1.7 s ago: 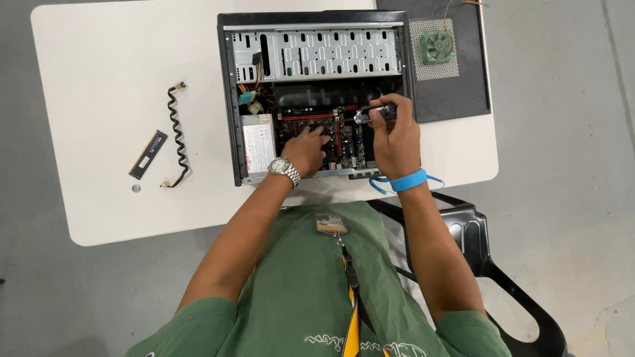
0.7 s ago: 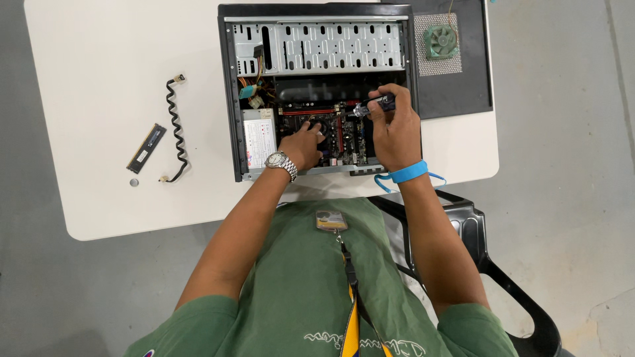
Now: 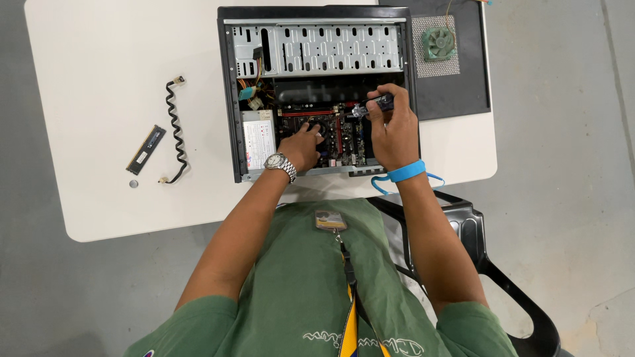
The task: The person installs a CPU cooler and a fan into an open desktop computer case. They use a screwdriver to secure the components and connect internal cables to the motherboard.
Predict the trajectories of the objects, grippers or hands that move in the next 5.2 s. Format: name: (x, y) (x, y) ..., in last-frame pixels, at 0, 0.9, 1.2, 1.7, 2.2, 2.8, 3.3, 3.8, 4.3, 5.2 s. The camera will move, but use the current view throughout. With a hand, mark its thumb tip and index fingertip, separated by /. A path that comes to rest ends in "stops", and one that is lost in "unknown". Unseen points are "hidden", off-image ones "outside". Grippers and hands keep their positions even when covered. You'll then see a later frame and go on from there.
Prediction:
dark-handled screwdriver: (368, 108) (349, 108) (354, 98) (349, 101) (354, 91) (346, 105) (359, 90) (363, 90) (356, 84) (342, 92)
left hand: (318, 154)/(320, 141) (322, 154)/(322, 140) (323, 147)/(324, 137) (345, 112)/(344, 99) (348, 98)/(347, 81) (352, 102)/(350, 87) (366, 92)/(366, 85) (371, 94)/(373, 76) (367, 92)/(352, 47) (352, 89)/(345, 87)
right hand: (377, 99)/(381, 90) (350, 104)/(346, 93) (351, 85)/(355, 83) (356, 98)/(346, 70) (360, 97)/(360, 69) (364, 103)/(350, 82) (360, 83)/(366, 75) (366, 85)/(364, 73) (353, 74)/(373, 69) (340, 76)/(358, 69)

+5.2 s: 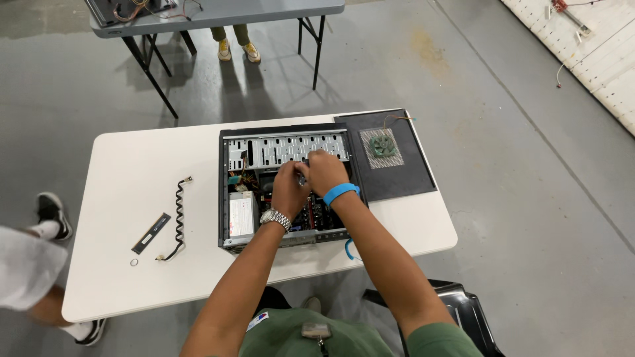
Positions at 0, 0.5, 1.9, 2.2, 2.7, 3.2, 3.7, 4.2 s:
dark-handled screwdriver: (302, 177) (288, 171) (300, 173) (309, 170) (302, 183) (301, 181) hidden hidden
left hand: (310, 174)/(304, 173) (293, 175)/(289, 170) (303, 177)/(302, 177) (309, 180)/(300, 178) (314, 233)/(303, 230) (311, 237)/(300, 235) (310, 238)/(302, 235) (310, 238)/(299, 240)
right hand: (298, 165)/(312, 161) (293, 166)/(286, 156) (296, 167)/(297, 161) (303, 165)/(307, 158) (305, 187)/(301, 180) (306, 177)/(305, 176) (297, 179)/(300, 172) (315, 182)/(319, 178)

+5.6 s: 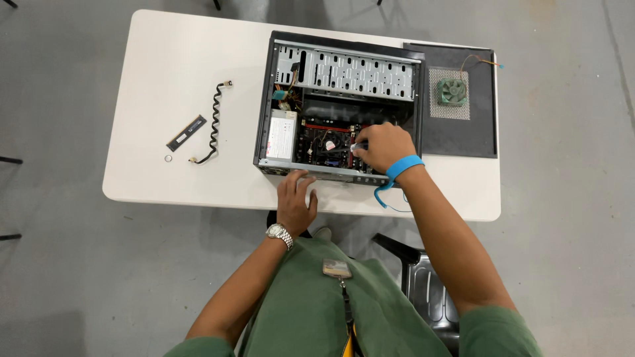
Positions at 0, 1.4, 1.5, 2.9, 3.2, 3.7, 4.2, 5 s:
dark-handled screwdriver: (357, 148) (323, 136) (321, 140) (322, 140) (320, 137) (314, 138) (308, 138) (316, 145)
left hand: (312, 190)/(315, 177) (325, 145)/(324, 149) (325, 144)/(324, 148) (336, 143)/(332, 131) (330, 132)/(328, 138) (321, 134)/(318, 138) (321, 137)/(316, 142) (330, 144)/(329, 144)
right hand: (358, 150)/(361, 143) (328, 141)/(330, 134) (325, 136)/(333, 130) (331, 136)/(338, 135) (327, 137)/(338, 135) (317, 131)/(324, 134) (319, 134)/(319, 122) (325, 143)/(333, 138)

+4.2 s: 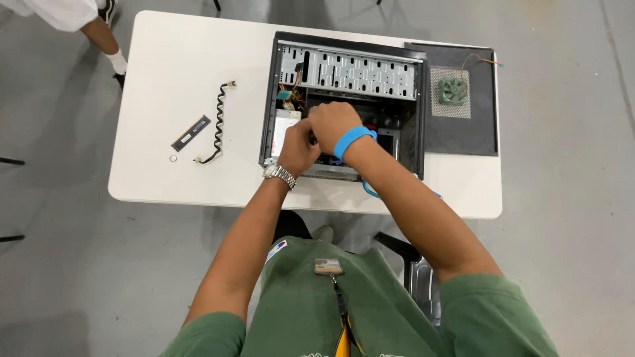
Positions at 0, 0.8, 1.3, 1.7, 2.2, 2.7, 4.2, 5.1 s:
dark-handled screwdriver: (312, 137) (325, 142) (327, 138) (324, 135) (321, 132) (318, 129) (440, 168) (406, 131)
left hand: (324, 136)/(319, 140) (333, 142)/(332, 142) (333, 137)/(334, 139) (331, 140)/(329, 148) (330, 134)/(324, 146) (327, 134)/(318, 148) (337, 175)/(325, 168) (328, 123)/(331, 121)
right hand: (322, 133)/(322, 121) (328, 142)/(336, 136) (331, 138)/(338, 138) (324, 132)/(332, 136) (326, 133)/(331, 132) (324, 131)/(331, 132) (425, 216)/(422, 216) (406, 201)/(417, 199)

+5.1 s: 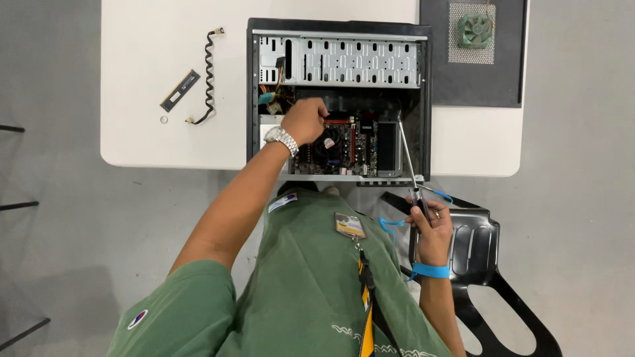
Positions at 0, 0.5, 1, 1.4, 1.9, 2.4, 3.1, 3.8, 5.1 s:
dark-handled screwdriver: (414, 180) (378, 110) (366, 96) (362, 107) (361, 111) (340, 92) stops
left hand: (321, 122)/(325, 117) (331, 136)/(334, 136) (297, 135)/(299, 130) (271, 117)/(274, 115) stops
right hand: (413, 206)/(426, 202) (406, 173)/(411, 157) (383, 155)/(382, 134) (374, 165)/(389, 135) (375, 162)/(386, 147) (371, 133)/(371, 126) (303, 155)/(307, 151) (320, 165)/(322, 163) (318, 164)/(323, 163)

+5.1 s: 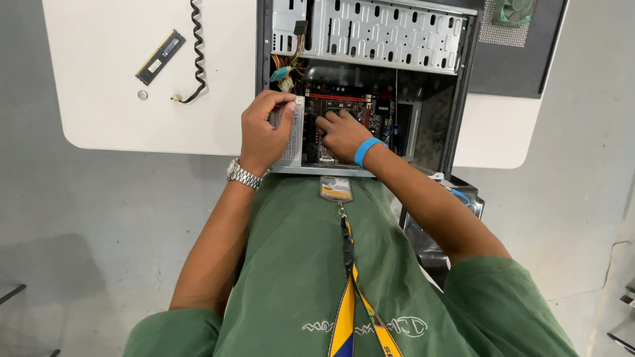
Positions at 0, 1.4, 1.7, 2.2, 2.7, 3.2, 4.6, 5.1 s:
RAM stick: (161, 58) (161, 58) (163, 57) (155, 38) (345, 95) (368, 86) (329, 95) (326, 92)
left hand: (292, 100)/(295, 98) (177, 71)/(175, 59) (168, 68)/(149, 54) (163, 43)/(145, 42) (338, 105)/(330, 93) (327, 115)/(322, 106) (319, 136)/(319, 136) (324, 141)/(320, 134)
right hand: (326, 143)/(332, 142) (342, 127)/(345, 118) (408, 153)/(406, 150) (394, 141)/(391, 138) (341, 121)/(343, 105) (373, 96)/(374, 85) (347, 101)/(344, 95) (343, 100)/(340, 91)

